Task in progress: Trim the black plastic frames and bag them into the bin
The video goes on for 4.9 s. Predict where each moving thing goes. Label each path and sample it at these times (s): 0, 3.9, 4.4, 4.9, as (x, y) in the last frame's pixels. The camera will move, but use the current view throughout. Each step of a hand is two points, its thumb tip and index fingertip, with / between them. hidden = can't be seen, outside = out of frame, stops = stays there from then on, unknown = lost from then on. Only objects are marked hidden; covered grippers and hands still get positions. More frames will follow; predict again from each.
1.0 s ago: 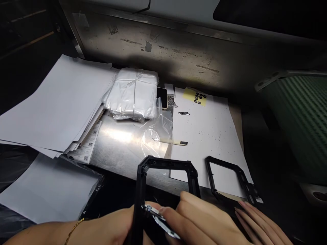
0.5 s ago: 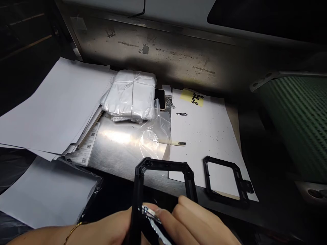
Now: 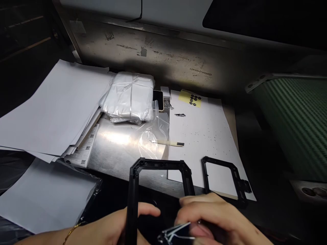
black plastic frame: (159, 203) (163, 217) (162, 210) (164, 208)
metal nail clippers: (175, 233) (163, 219) hidden hidden
left hand: outside/(160, 212) outside outside outside
right hand: (197, 231)/(186, 210) (175, 234)/(178, 239) unknown

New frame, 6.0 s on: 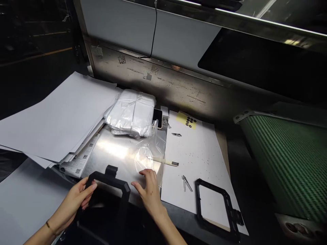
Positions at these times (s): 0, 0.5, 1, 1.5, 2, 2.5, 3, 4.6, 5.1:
black plastic frame: (104, 204) (105, 208) (104, 215) outside outside outside outside hidden hidden
clear plastic bag: (150, 155) (145, 165) (137, 191) (131, 187) outside outside outside hidden hidden
left hand: (99, 181)/(97, 185) (117, 184)/(116, 183) (103, 182)/(102, 184) (107, 208)/(109, 188) outside outside outside unknown
right hand: (133, 181)/(135, 175) (127, 179)/(133, 184) (157, 173)/(159, 181) (114, 199)/(115, 207) outside outside outside unknown

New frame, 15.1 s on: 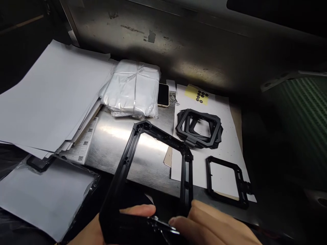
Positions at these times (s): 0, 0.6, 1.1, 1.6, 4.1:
metal nail clippers: hidden hidden (178, 166) (191, 166) (216, 186)
black plastic frame: hidden (148, 178) (147, 177) (153, 209) (135, 172)

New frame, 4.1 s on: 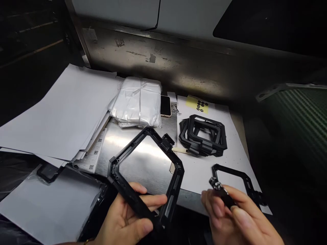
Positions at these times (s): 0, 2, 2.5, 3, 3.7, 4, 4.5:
metal nail clippers: (221, 191) (180, 175) stops
black plastic frame: (147, 177) hidden hidden (119, 183) outside outside outside
clear plastic bag: hidden (137, 106) (136, 108) (140, 143) outside outside outside
right hand: (227, 201)/(214, 189) (156, 108)/(157, 106) (150, 114)/(150, 112) (132, 172)/(147, 174) outside outside outside

